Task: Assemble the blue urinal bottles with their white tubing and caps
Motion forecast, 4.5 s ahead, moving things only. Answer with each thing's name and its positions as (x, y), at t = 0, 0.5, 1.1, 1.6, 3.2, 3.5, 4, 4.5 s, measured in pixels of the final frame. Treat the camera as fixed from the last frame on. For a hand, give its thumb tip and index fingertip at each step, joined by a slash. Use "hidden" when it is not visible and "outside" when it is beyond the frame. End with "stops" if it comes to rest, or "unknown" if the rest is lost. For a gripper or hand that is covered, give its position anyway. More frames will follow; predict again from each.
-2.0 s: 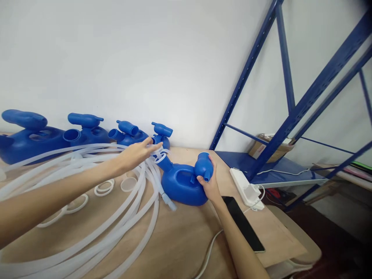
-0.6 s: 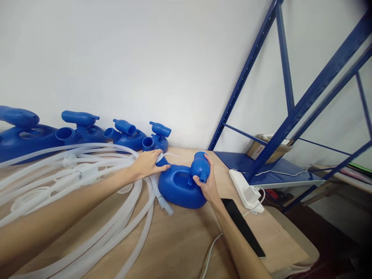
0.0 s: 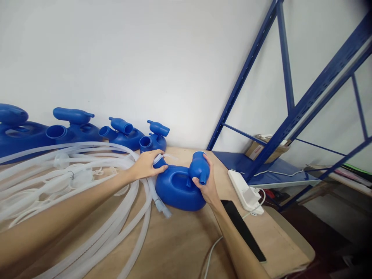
left hand: (167, 165)/(165, 155) (167, 169)/(171, 162) (167, 166)/(166, 167) (168, 165)/(166, 167) unknown

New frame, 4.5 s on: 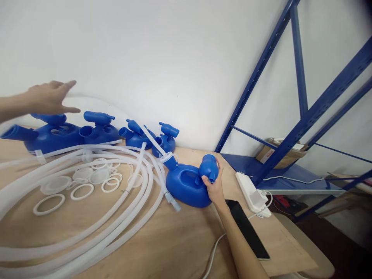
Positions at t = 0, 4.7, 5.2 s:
blue funnel cup with hook: (209, 169) hidden (202, 125)
white corrugated tube: (58, 96) (109, 135) (99, 144)
left hand: (91, 99)/(72, 79) (116, 138)/(118, 136) (89, 153)/(111, 141)

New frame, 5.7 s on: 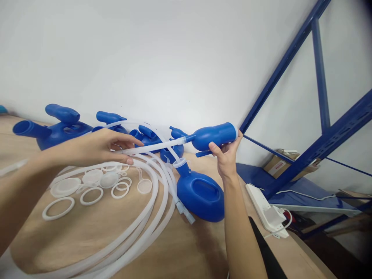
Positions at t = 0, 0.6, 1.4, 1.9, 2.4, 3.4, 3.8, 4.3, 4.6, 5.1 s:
blue funnel cup with hook: (214, 136) (196, 150) (206, 171) (199, 147) (195, 158) (203, 148) (207, 144) (204, 144) (197, 146) (183, 147)
white corrugated tube: (134, 151) (154, 154) (25, 200) (48, 131) (47, 127) (51, 100) (53, 88) (63, 97) (57, 97) (33, 84)
right hand: (208, 143)/(229, 129) (209, 144)/(208, 129) (223, 182)/(224, 155) (214, 148)/(214, 133) (210, 161)/(211, 140) unknown

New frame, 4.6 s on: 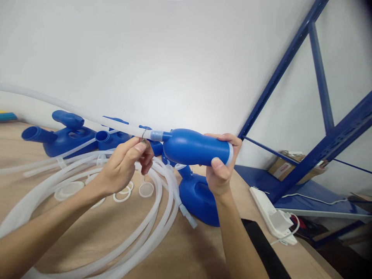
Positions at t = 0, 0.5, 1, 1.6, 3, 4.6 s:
blue funnel cup with hook: (196, 148) (183, 149) (183, 149) (169, 155) (163, 163) (152, 196)
white corrugated tube: (64, 105) (43, 93) (35, 87) (43, 127) (63, 122) (47, 116)
left hand: (147, 141)/(145, 159) (147, 138)/(133, 160) (149, 135)/(139, 159) (154, 173)/(158, 133) (155, 180)/(160, 147) (151, 218)/(165, 188)
right hand: (209, 157)/(218, 139) (188, 169)/(198, 153) (188, 168)/(198, 153) (187, 161)/(191, 136) (195, 142)/(186, 137) (170, 191)/(137, 186)

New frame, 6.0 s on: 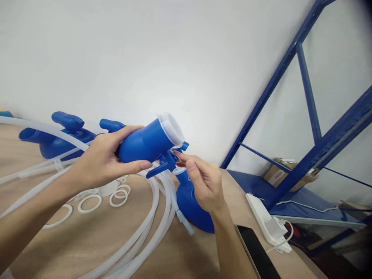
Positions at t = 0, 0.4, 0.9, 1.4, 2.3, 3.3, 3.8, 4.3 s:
blue funnel cup with hook: (146, 143) (154, 155) (153, 151) (155, 173) (161, 159) (353, 166) (289, 151) (233, 161)
white corrugated tube: (49, 129) (54, 129) (46, 132) (47, 111) (48, 122) (157, 40) (171, 172) (184, 197)
metal wire hose clamp: hidden hidden hidden hidden hidden (344, 135) (258, 136) (214, 162)
translucent white lid with ring: (172, 129) (184, 148) (181, 143) (189, 176) (189, 156) outside (316, 160) (249, 157)
left hand: (155, 156)/(148, 131) (158, 173)/(154, 136) (154, 166)/(145, 131) (153, 188)/(161, 152) (159, 181)/(157, 138) unknown
right hand: (184, 160)/(171, 154) (176, 171)/(177, 167) (172, 166)/(177, 163) (176, 194)/(178, 153) (161, 177)/(179, 137) (360, 173)/(348, 161) (282, 150)/(315, 150) (235, 155)/(247, 151)

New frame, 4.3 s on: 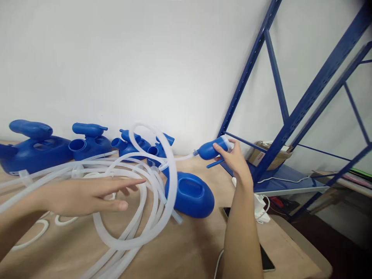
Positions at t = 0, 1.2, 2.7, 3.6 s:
blue urinal bottle: (191, 195) (190, 192) (218, 158) (218, 158)
blue funnel cup with hook: (212, 149) (186, 164) (222, 148) (222, 148)
white corrugated tube: (172, 190) (157, 189) (232, 177) (232, 177)
white bottle cap with tube connector: (164, 165) (167, 164) (214, 151) (214, 151)
translucent white lid with ring: (227, 143) (186, 173) hidden hidden
blue urinal bottle with funnel cup: (160, 152) (160, 152) (160, 152) (167, 151)
right hand: (213, 143)/(225, 137) (182, 182)/(175, 159) (203, 167)/(199, 156) (178, 160)/(191, 140)

